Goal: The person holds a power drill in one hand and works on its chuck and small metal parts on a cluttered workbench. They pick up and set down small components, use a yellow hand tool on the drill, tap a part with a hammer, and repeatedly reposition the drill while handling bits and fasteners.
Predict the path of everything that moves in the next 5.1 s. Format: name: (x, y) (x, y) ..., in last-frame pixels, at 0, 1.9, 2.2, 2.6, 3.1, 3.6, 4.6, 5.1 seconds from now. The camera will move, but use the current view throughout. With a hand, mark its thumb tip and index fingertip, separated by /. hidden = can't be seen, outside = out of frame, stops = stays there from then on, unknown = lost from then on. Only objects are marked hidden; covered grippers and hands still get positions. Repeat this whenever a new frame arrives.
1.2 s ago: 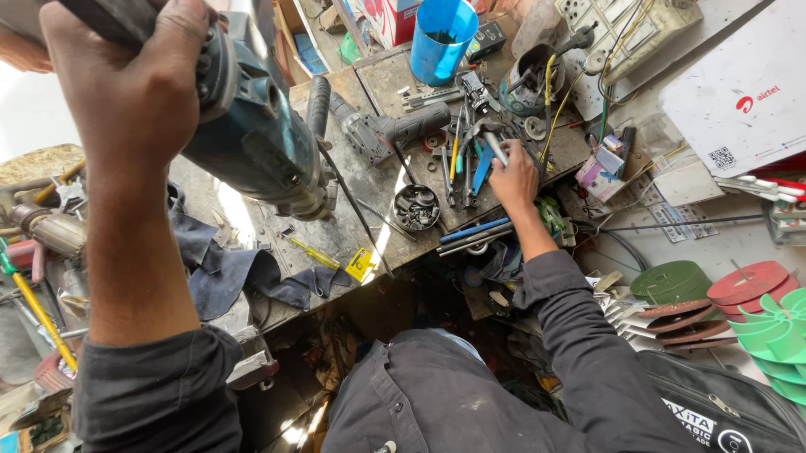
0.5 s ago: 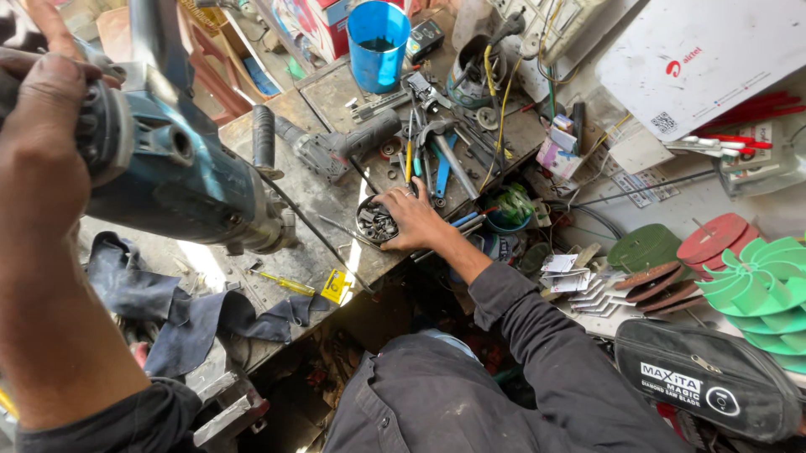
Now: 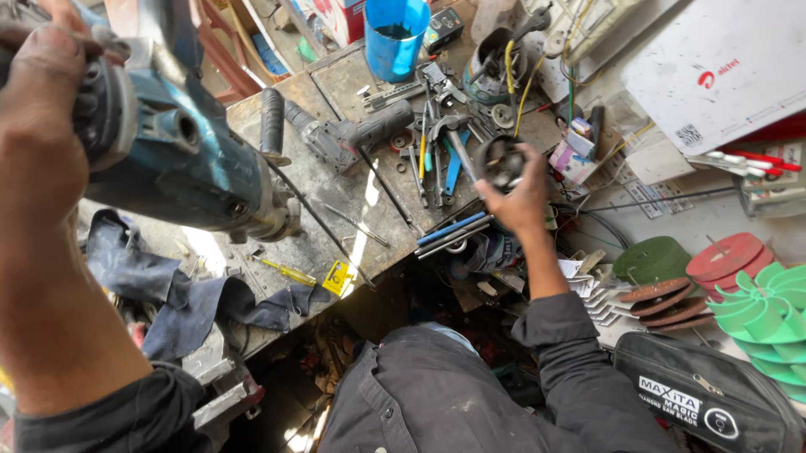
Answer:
large blue power drill: (176, 157) hidden hidden (175, 181) (177, 167) (177, 170) (179, 168) (188, 172)
small round tin of metal parts: (501, 164) (533, 125) stops
dark grey cloth: (189, 302) (222, 341) (213, 329) (178, 315) (186, 325) (178, 320) (181, 357) (181, 357)
right hand: (481, 187)/(522, 150) (276, 309)/(252, 285) (233, 301)/(237, 295) (212, 307)/(222, 292) (228, 303)/(222, 298) (209, 311)/(219, 298) (358, 275)/(345, 258) (459, 165)/(464, 157)

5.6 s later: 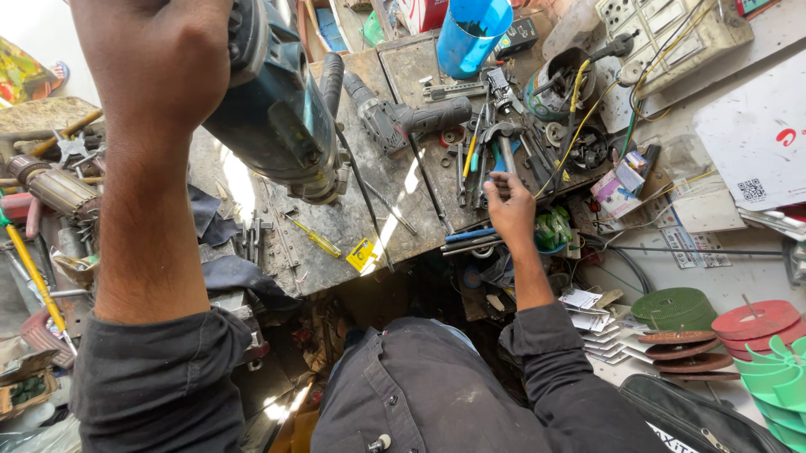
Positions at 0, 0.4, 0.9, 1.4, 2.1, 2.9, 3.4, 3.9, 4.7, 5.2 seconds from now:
large blue power drill: (277, 113) (275, 113) (279, 118) (283, 123) (295, 137) (295, 140) (295, 138) (291, 133) (287, 135) (285, 135)
small yellow screwdriver: (317, 239) (317, 239) (317, 239) (314, 235) (356, 133) (348, 126) (351, 126) (346, 125) (355, 119) (354, 124)
left hand: outside/(209, 5) outside unknown
right hand: (488, 184)/(491, 174) (474, 181)/(462, 171) (412, 213)/(410, 203) (334, 248)/(330, 232) (385, 120)/(386, 92) (364, 111)/(348, 73) (362, 110)/(350, 78) (356, 122)/(351, 95) (390, 96)/(362, 75) (373, 116)/(374, 82)

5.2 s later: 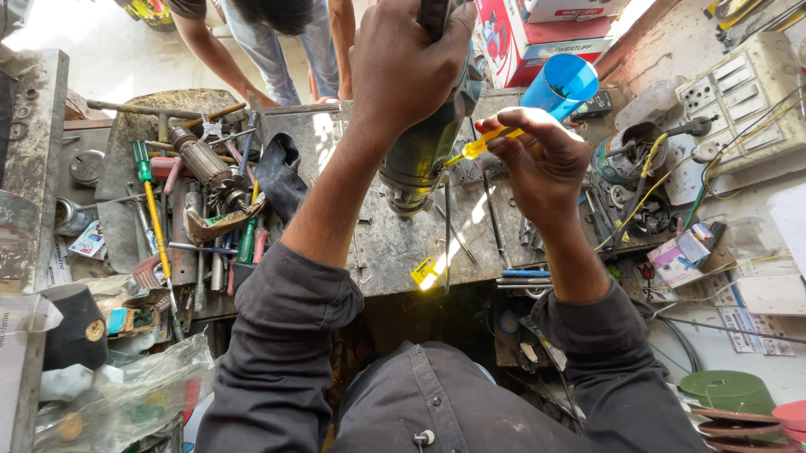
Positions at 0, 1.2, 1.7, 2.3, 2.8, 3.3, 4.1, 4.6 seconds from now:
large blue power drill: (422, 145) (426, 148) (424, 150) (423, 147) (425, 145) (426, 143) (431, 143) (451, 140)
small yellow screwdriver: (479, 146) (474, 144) (483, 138) (480, 138) (481, 134) (482, 136) (492, 135) (498, 130)
left hand: (468, 5)/(451, 16) (478, 8)/(455, 18) (476, 8)/(456, 13) (475, 7)/(455, 22) (477, 4)/(456, 16) (477, 5)/(455, 11) (486, 0)/(465, 30) (506, 8)/(487, 35)
right hand: (492, 143)/(502, 116) (489, 134)/(495, 116) (508, 123)/(507, 112) (502, 124)/(499, 109) (503, 122)/(496, 109) (511, 119)/(499, 106) (511, 118)/(508, 106) (521, 103)/(514, 102)

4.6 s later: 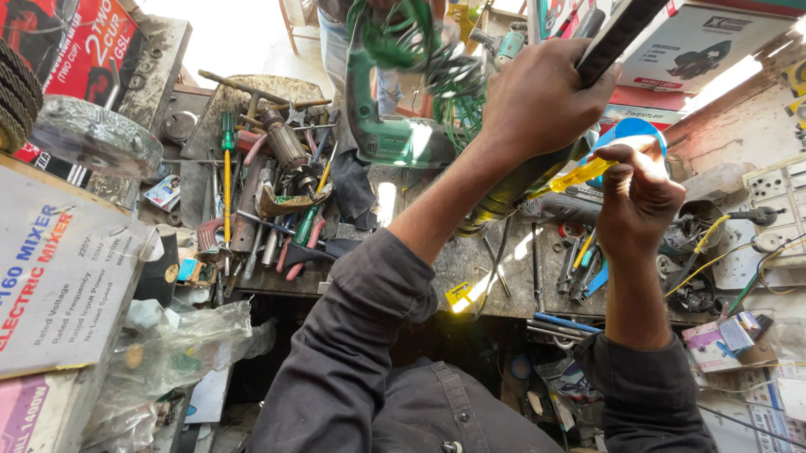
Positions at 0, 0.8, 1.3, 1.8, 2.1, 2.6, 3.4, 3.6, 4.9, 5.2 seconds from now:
large blue power drill: (529, 176) (495, 168) stops
small yellow screwdriver: (574, 176) (570, 177) (560, 176) (562, 171) (560, 169) (563, 168) (552, 175) stops
left hand: (615, 69)/(588, 89) (557, 66)/(533, 81) (561, 61)/(531, 85) (569, 56)/(541, 73) (567, 54)/(538, 73) (565, 54)/(538, 78) (557, 54)/(531, 79) (557, 54)/(530, 80) (569, 51)/(540, 69) (573, 55)/(545, 64)
right hand: (603, 156)/(597, 154) (577, 163)/(568, 153) (554, 155)/(562, 146) (557, 156)/(569, 143) (567, 158)/(563, 149) (571, 155)/(564, 141) (549, 160)/(563, 141) (554, 159)/(560, 141) (560, 166)/(556, 154) (553, 158)/(562, 145)

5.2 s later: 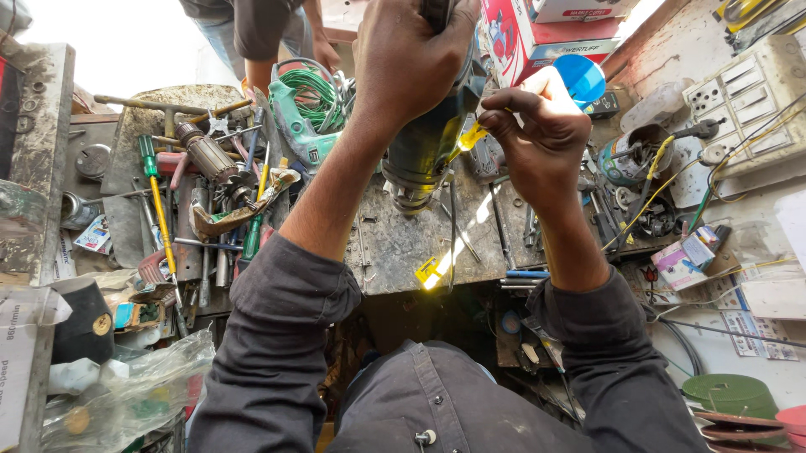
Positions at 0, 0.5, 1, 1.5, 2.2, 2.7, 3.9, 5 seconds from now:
large blue power drill: (422, 138) (423, 140) (423, 131) (418, 120) (388, 118) (402, 117) (427, 116) (415, 119)
small yellow screwdriver: (470, 137) (467, 145) (529, 170) (470, 217) (477, 217) stops
left hand: outside/(447, 16) outside/(442, 25) (460, 2)/(441, 22) (406, 23)/(402, 33) (347, 31)/(362, 56) (367, 30)/(379, 48) (408, 23)/(408, 40) (382, 40)/(385, 48)
right hand: (481, 115)/(486, 100) (468, 129)/(472, 105) (540, 189)/(553, 193) (474, 227)/(483, 220) (629, 199)/(631, 195) (661, 133)/(654, 127) (629, 147)/(662, 129) (669, 142)/(653, 140)

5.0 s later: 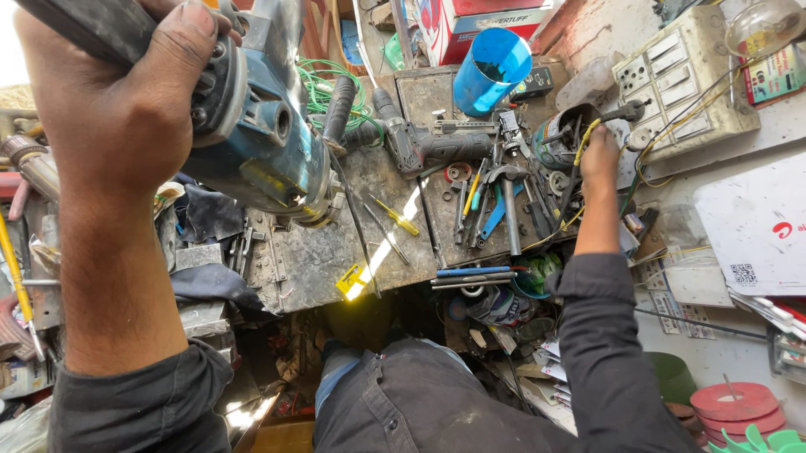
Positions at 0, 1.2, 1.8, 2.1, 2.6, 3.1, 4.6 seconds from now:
large blue power drill: (258, 138) (270, 127) (275, 132) (275, 131) (275, 140) (264, 142) (284, 151)
left hand: (181, 41)/(191, 50) (204, 21)/(225, 38) (203, 19)/(216, 34) (195, 31)/(216, 41) (212, 42)/(223, 55) (217, 40)/(217, 53) (278, 25)/(283, 51)
right hand: (602, 121)/(588, 119) (543, 160)/(546, 157) (537, 170)/(542, 166) (541, 168)/(545, 165) (556, 152)/(566, 132) (575, 98)/(579, 87) (550, 103)/(568, 101)

